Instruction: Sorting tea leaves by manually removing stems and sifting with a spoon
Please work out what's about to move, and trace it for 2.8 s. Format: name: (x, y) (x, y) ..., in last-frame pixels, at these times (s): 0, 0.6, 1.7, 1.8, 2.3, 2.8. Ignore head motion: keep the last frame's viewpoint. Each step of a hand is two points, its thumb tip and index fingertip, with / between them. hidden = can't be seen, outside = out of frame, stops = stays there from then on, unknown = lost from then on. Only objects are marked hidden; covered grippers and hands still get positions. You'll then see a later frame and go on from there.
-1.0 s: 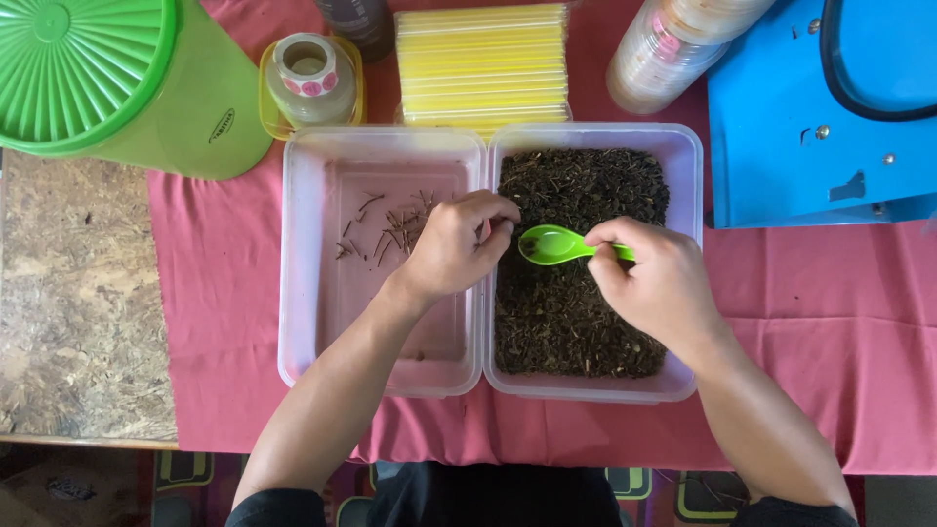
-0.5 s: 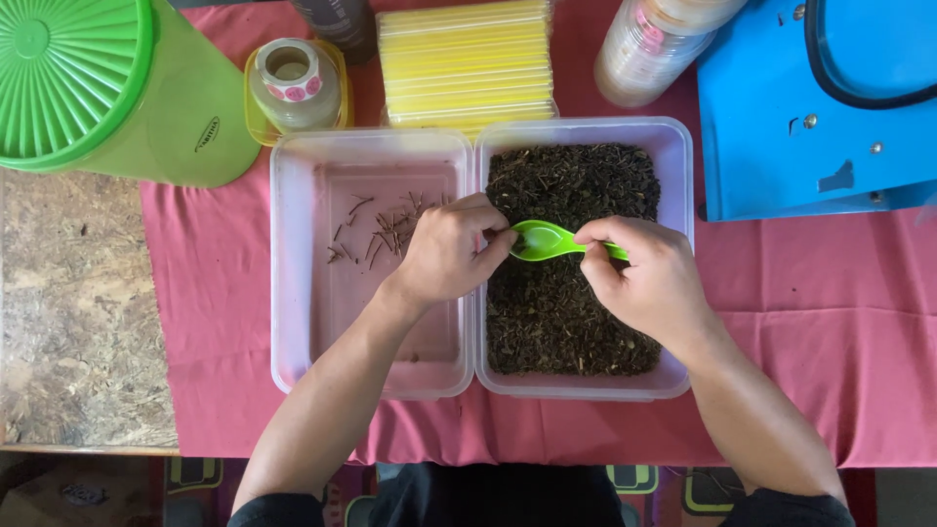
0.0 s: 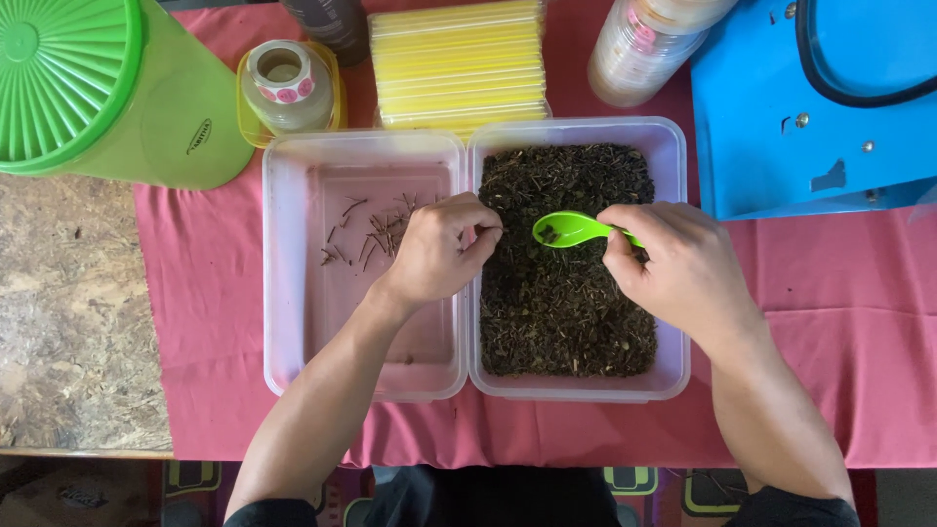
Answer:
green plastic spoon: (586, 228) (632, 211) (605, 222) (603, 228) (607, 185) (587, 240)
right hand: (618, 228)/(605, 220) (652, 209)/(630, 215) (596, 227)/(601, 238) (619, 209)/(613, 219) (617, 195)/(611, 195) (597, 232)/(600, 237)

